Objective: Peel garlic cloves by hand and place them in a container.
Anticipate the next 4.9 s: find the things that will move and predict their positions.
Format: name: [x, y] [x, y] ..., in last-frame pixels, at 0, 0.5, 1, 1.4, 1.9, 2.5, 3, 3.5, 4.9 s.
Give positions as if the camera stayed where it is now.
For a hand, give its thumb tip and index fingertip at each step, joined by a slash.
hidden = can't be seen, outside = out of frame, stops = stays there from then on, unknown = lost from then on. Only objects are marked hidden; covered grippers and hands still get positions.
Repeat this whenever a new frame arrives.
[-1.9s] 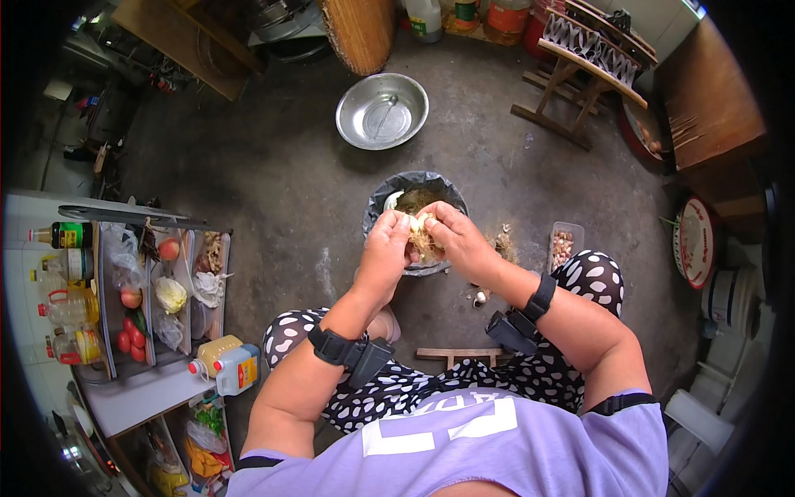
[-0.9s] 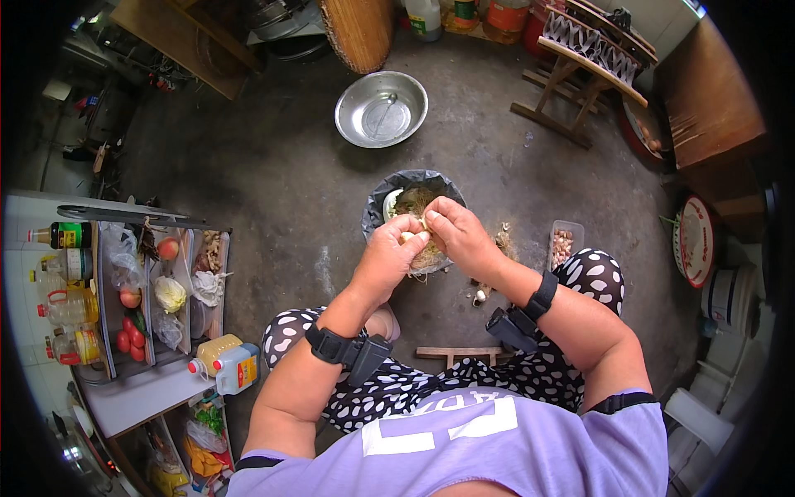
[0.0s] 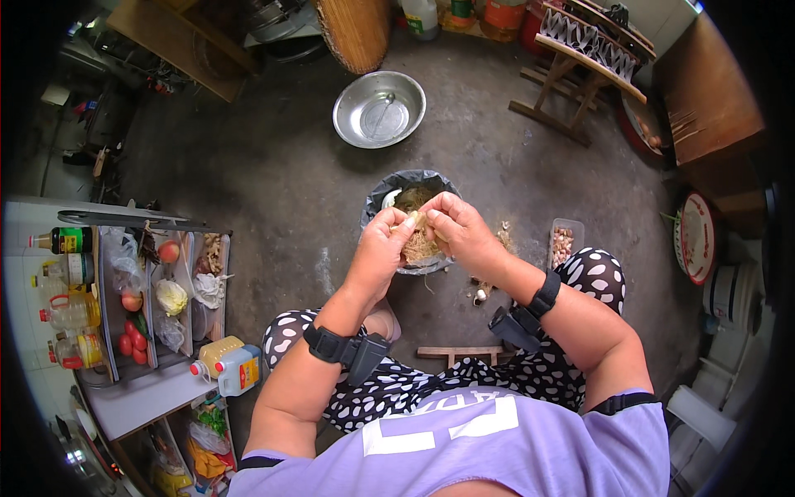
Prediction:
right hand: [430, 214]/[424, 219] [426, 218]/[427, 227] [421, 228]/[424, 224] [422, 223]/[424, 225] [435, 203]/[431, 212] [434, 202]/[426, 206] [444, 188]/[443, 206] [417, 223]/[424, 217] [425, 211]/[426, 215]

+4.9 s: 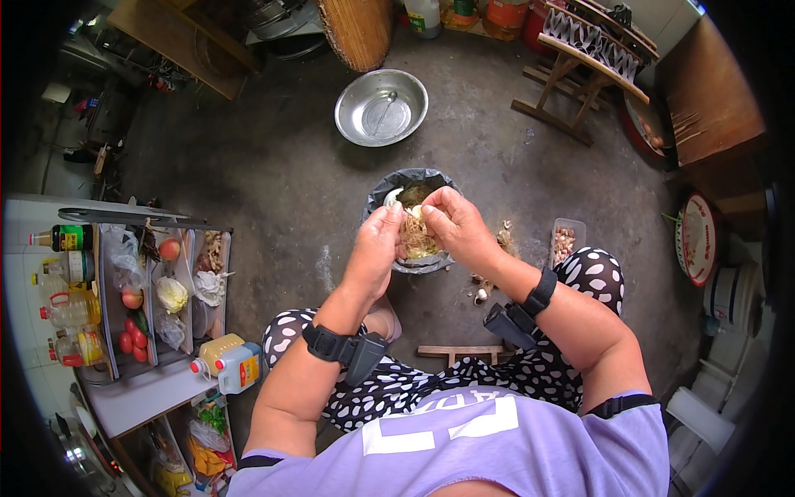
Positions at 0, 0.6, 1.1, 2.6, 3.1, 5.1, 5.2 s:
garlic bulb and its cloves: [414, 217] [421, 223] [436, 227] hidden hidden [445, 198] [436, 201]
left hand: [406, 210]/[411, 216] [412, 216]/[418, 227] [398, 224]/[390, 213] [382, 206]/[387, 177] [357, 200]/[368, 172] [379, 194]/[419, 169] [387, 195]/[430, 169]
right hand: [425, 210]/[426, 213] [429, 211]/[426, 218] [439, 197]/[418, 200] [379, 201]/[377, 167] [375, 230]/[370, 189] [477, 168]/[431, 159] [498, 187]/[440, 167]

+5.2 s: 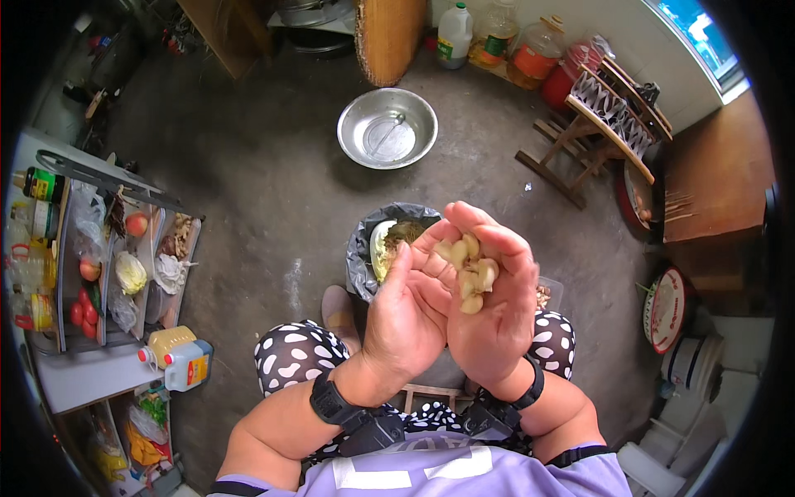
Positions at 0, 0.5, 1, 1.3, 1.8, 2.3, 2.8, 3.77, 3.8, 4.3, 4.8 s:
garlic bulb and its cloves: [471, 268] [425, 273] [428, 278] [433, 277] [423, 297] [404, 275] [401, 276] [393, 277] [394, 277] [402, 283] [410, 255]
left hand: [405, 240]/[454, 221] [395, 241]/[438, 228] [390, 281]/[416, 220] [415, 321]/[376, 218] [403, 247]/[450, 228] [376, 236]/[419, 214] [377, 236]/[417, 218] [376, 234]/[404, 239] [378, 235]/[404, 239] [404, 241]/[420, 243] [406, 243]/[410, 250]
right hand: [538, 268]/[482, 233] [516, 349]/[447, 257] [456, 245]/[413, 234] [461, 239]/[413, 228] [497, 326]/[427, 273] [434, 275]/[434, 253] [448, 252]/[448, 241] [445, 249]/[438, 237] [443, 251]/[437, 240] [439, 251]/[431, 259] [449, 250]/[439, 254]

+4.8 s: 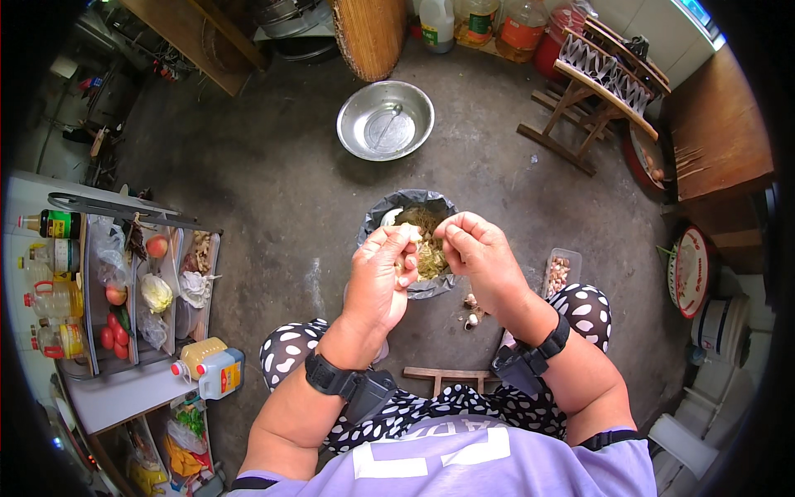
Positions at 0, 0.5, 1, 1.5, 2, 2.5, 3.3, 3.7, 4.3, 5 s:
garlic bulb and its cloves: [407, 239] [415, 241] [411, 242] [399, 253] [415, 265] [417, 241] [428, 247] [403, 254] [409, 251] [421, 236]
left hand: [402, 228]/[407, 234] [403, 230]/[409, 239] [400, 228]/[405, 242] [372, 221]/[409, 215] [389, 225]/[428, 216] [413, 235]/[421, 242] [411, 231]/[424, 226] [387, 226]/[409, 224] [386, 225]/[416, 214] [411, 233]/[415, 224]
right hand: [446, 229]/[438, 235] [430, 244]/[433, 252] [427, 235]/[424, 240] [464, 222]/[452, 218] [430, 247]/[427, 235] [424, 242]/[431, 236] [444, 219]/[432, 226] [453, 216]/[442, 219] [428, 244]/[427, 230] [430, 238]/[428, 233]

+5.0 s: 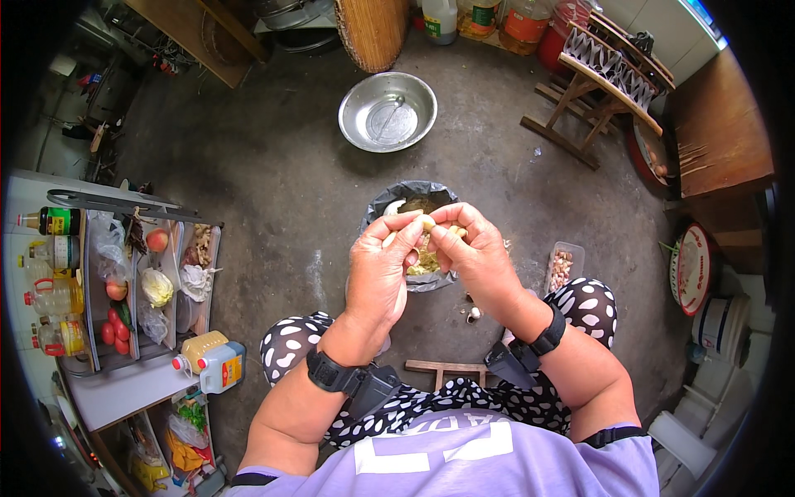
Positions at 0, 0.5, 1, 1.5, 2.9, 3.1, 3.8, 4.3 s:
garlic bulb and its cloves: [425, 227] [429, 226] [430, 226] [429, 226] [406, 250] [426, 228] [414, 233] [391, 241]
left hand: [415, 225]/[418, 216] [415, 224]/[421, 210] [420, 229]/[417, 213] [421, 230]/[419, 221] [394, 222]/[413, 214] [414, 226]/[419, 225] [407, 226]/[409, 242] [366, 215]/[396, 203]

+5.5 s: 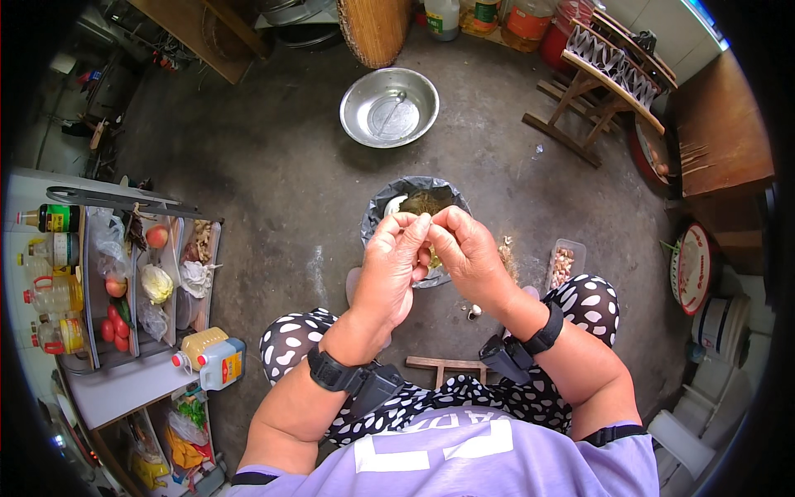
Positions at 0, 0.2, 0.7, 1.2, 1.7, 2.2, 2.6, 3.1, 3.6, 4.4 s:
garlic bulb and its cloves: [426, 225] [427, 228] [424, 236] [422, 232] [413, 233] [430, 241] [448, 240] [429, 226] [417, 236] [523, 302]
left hand: [418, 217]/[423, 222] [419, 218]/[420, 224] [407, 215]/[415, 224] [415, 219]/[422, 237] [394, 214]/[419, 205] [411, 224]/[430, 212] [411, 222]/[414, 211] [417, 222]/[419, 215] [417, 231]/[415, 239] [400, 248]/[394, 244]
right hand: [430, 228]/[432, 235] [425, 234]/[432, 238] [433, 227]/[431, 233] [427, 239]/[433, 235] [452, 214]/[443, 214] [440, 219]/[442, 222] [430, 233]/[432, 219] [436, 227]/[426, 225] [428, 237]/[428, 237] [520, 277]/[507, 278]

